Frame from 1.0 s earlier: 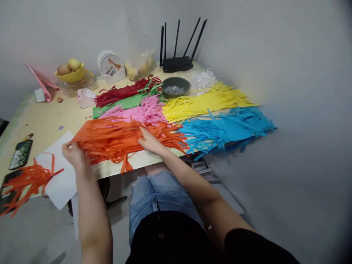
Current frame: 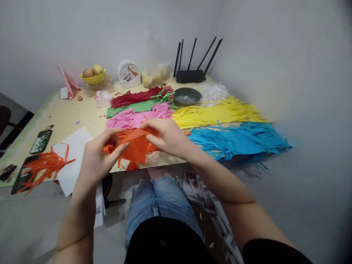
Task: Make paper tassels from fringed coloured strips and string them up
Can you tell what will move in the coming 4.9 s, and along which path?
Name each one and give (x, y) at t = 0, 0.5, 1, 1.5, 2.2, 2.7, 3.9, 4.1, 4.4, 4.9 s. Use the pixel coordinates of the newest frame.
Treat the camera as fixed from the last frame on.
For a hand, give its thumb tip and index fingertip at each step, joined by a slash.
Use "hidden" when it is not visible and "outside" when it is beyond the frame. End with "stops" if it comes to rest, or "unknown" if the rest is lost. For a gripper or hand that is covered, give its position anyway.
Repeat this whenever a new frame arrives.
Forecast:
orange fringed paper sheet: (134, 144) (137, 134) (138, 134) (139, 136) (139, 133) (141, 133) (143, 134) stops
left hand: (126, 143)/(126, 138) (118, 131)/(118, 129) (113, 137)/(122, 142) (133, 139)/(130, 130) (129, 134)/(123, 128) (132, 133)/(122, 141) (130, 141)/(128, 139) (129, 141)/(127, 139) (126, 142)/(128, 141) (132, 144)/(132, 138)
right hand: (148, 135)/(139, 133) (157, 125)/(152, 123) (167, 129)/(156, 131) (153, 129)/(156, 133) (154, 126)/(156, 126) (153, 128)/(157, 127) (158, 133)/(155, 132) (156, 134)/(156, 134) (159, 135)/(151, 136) (156, 137)/(152, 136)

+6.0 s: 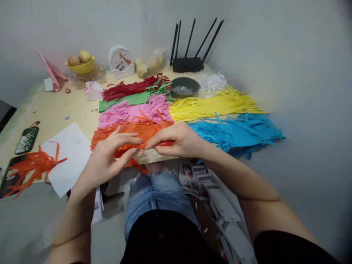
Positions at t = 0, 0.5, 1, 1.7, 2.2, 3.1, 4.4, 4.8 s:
orange fringed paper sheet: (141, 147) (141, 136) (139, 136) (139, 146) (143, 142) (152, 134) (161, 135) (162, 139)
left hand: (135, 151)/(139, 148) (132, 143)/(135, 142) (132, 140)/(127, 141) (131, 148)/(134, 149) (137, 147)/(139, 146) (141, 129)/(146, 131) (149, 126)/(150, 131) (153, 129)/(152, 135)
right hand: (155, 147)/(146, 152) (152, 142)/(143, 136) (148, 136)/(147, 136) (154, 143)/(146, 146) (150, 146)/(142, 144) (152, 131)/(146, 125) (180, 92)/(182, 91) (178, 91)/(181, 90)

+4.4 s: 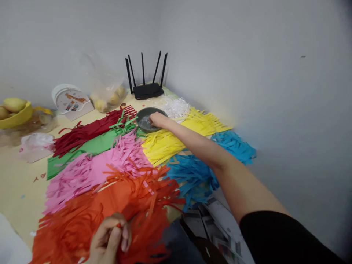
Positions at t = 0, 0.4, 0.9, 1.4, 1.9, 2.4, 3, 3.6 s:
orange fringed paper sheet: (140, 235) (144, 238) (144, 250) outside outside outside outside outside
small clear plastic clip: hidden hidden (150, 118) (143, 165) outside outside outside outside
left hand: (118, 225)/(122, 228) (125, 227)/(128, 231) (123, 227)/(127, 229) (122, 258)/(123, 256) outside outside outside outside
right hand: (150, 127)/(152, 124) (148, 126)/(150, 124) (149, 120)/(149, 120) (131, 169)/(143, 164) outside outside outside outside

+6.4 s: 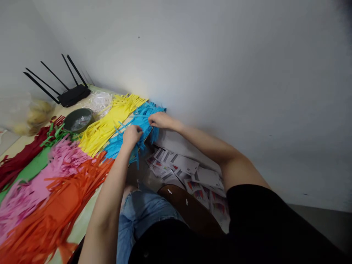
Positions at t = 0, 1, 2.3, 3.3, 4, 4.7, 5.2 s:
blue fringed paper sheet: (141, 125) (143, 121) outside (16, 263) (30, 258) outside (35, 256)
left hand: (142, 133)/(142, 132) (144, 130)/(142, 130) outside outside outside outside outside
right hand: (152, 125)/(150, 126) (150, 125)/(148, 126) (133, 139)/(139, 138) (17, 258)/(28, 245) (28, 255)/(36, 239) (41, 249)/(38, 255) (39, 252)/(36, 244)

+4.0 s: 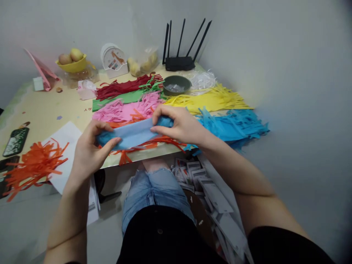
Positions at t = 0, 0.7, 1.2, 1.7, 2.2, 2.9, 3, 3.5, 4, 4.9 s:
blue fringed paper sheet: (135, 133) (137, 136) (138, 135) (137, 135) (138, 135) (137, 137) (137, 138) (140, 144) (135, 138) (146, 139)
left hand: (120, 139)/(113, 131) (114, 143)/(115, 144) (123, 143)/(118, 138) (118, 143)/(119, 140) (124, 145)/(121, 144) (125, 142)/(125, 141) (123, 143)/(124, 145) (137, 146)/(139, 147) (129, 140)/(133, 137) (132, 124)/(135, 128)
right hand: (150, 129)/(152, 125) (161, 132)/(157, 134) (154, 133)/(151, 128) (156, 133)/(152, 133) (154, 133)/(148, 127) (154, 138)/(148, 139) (155, 139)/(149, 139) (155, 145)/(144, 150) (136, 142)/(135, 143) (167, 84)/(170, 81)

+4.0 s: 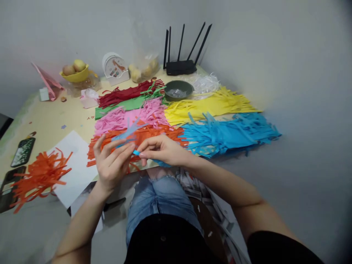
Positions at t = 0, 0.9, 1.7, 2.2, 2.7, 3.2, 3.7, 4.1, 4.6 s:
blue fringed paper sheet: (136, 153) (149, 152) (146, 147) (143, 148) (136, 147) (131, 153) (131, 153) (133, 155) (134, 157)
small clear plastic clip: hidden hidden hidden (174, 83) (134, 133) (132, 144) (135, 146) (136, 146) (138, 148)
left hand: (131, 153)/(135, 150) (134, 138)/(136, 140) (133, 134)/(129, 137) (130, 134)/(126, 136) (132, 138)/(132, 139) (131, 147)/(131, 147) (133, 149)/(133, 149) (135, 150)/(136, 151) (136, 151)/(138, 151)
right hand: (138, 159)/(137, 158) (169, 90)/(172, 87) (166, 93)/(169, 89) (172, 82)/(173, 83) (133, 138)/(133, 136) (132, 147)/(133, 145) (133, 148)/(135, 146) (134, 147)/(138, 147) (137, 149)/(138, 150)

